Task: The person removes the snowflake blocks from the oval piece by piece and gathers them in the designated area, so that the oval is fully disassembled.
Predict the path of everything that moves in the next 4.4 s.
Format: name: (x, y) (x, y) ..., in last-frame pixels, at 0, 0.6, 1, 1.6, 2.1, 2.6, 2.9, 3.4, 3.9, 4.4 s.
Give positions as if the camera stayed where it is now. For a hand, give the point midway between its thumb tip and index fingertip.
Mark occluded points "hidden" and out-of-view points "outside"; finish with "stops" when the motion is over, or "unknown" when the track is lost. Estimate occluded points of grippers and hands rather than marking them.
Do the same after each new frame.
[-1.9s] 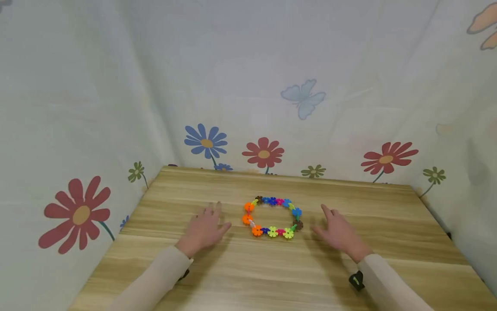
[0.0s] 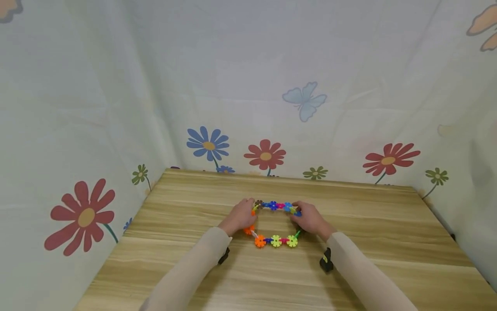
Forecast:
multicolored snowflake block oval chain: (275, 225) (275, 231) (275, 236) (272, 244) (272, 246) stops
light blue snowflake block: (287, 207) (287, 208) (285, 211) (280, 215) (279, 217) stops
yellow-green snowflake block: (294, 210) (294, 212) (292, 214) (287, 219) (286, 221) stops
light blue snowflake block: (298, 213) (300, 215) (298, 216) (295, 220) (294, 221) stops
left hand: (251, 207) (251, 212) (253, 215) (266, 221) (268, 222) (268, 221) (268, 220) (269, 219) (269, 220) (265, 222)
right hand: (286, 209) (286, 211) (283, 213) (279, 217) (277, 219) (273, 216) stops

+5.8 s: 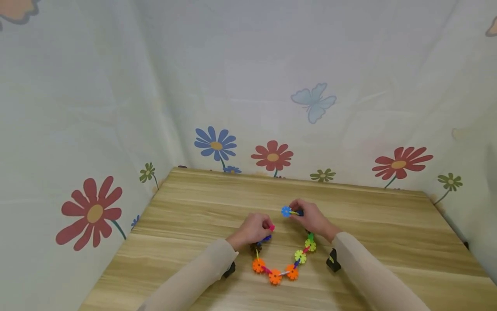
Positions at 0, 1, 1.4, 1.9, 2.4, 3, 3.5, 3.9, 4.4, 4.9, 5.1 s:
light blue snowflake block: (287, 212) (280, 214) (279, 218) (278, 222) (278, 220) (276, 221) (273, 219) (263, 215) (243, 208) (225, 204) (221, 202)
yellow-green snowflake block: (294, 213) (288, 214) (286, 217) (286, 221) stops
left hand: (266, 228) (270, 213) (272, 215) (273, 219) (274, 218) (272, 218) (268, 216) (259, 212) (241, 206) (224, 203) (218, 201)
right hand: (283, 210) (279, 214) (278, 217) (279, 221) (280, 221) (278, 222) (279, 221) stops

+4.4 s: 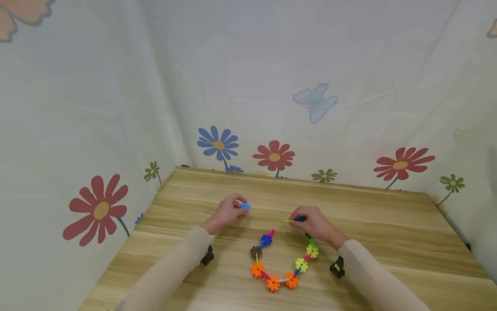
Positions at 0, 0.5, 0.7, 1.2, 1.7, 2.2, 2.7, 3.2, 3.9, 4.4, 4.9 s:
light blue snowflake block: (245, 207) (227, 203) (223, 201) (219, 199) stops
left hand: (243, 205) (226, 202) (220, 200) (217, 198) (215, 195) (213, 194) (213, 194) (216, 195) (243, 205) (262, 215) (272, 217)

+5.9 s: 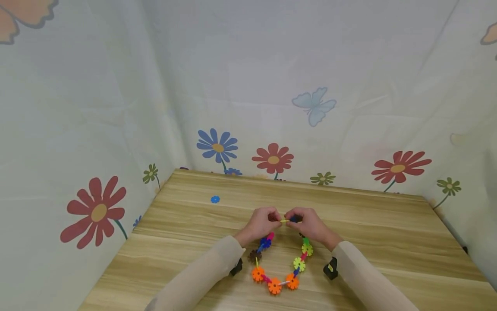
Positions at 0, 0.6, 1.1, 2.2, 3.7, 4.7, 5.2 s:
yellow-green snowflake block: (284, 221) (282, 220) (282, 219) (279, 218) (232, 206) (230, 201) (230, 201)
left hand: (276, 221) (274, 220) (275, 219) (274, 219) (231, 206) (229, 200) (229, 199)

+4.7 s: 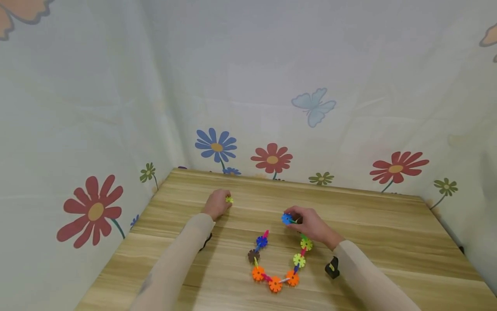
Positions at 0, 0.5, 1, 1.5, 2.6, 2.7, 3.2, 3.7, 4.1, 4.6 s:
light blue snowflake block: (287, 219) (286, 219) (286, 217) (285, 216) (281, 219) (280, 219) (278, 219) (277, 220) stops
left hand: (227, 200) (227, 199) (232, 200) (251, 209) (274, 217) stops

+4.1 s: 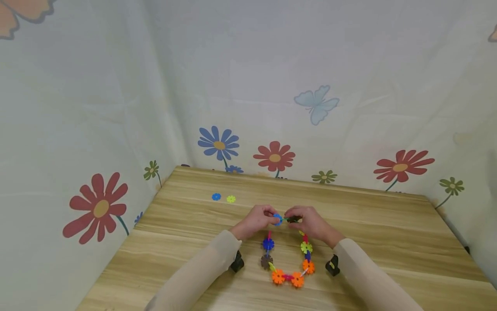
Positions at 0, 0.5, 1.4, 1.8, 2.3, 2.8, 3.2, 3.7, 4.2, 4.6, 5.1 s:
light blue snowflake block: (277, 219) (276, 220) (270, 218) (263, 214) (251, 210) (245, 205) (244, 204) (246, 202) (245, 201) (246, 202) hidden
left hand: (274, 217) (273, 217) (268, 216) (260, 211) (248, 209) (241, 204) (240, 203) (241, 200) (240, 200) (243, 203) (253, 210)

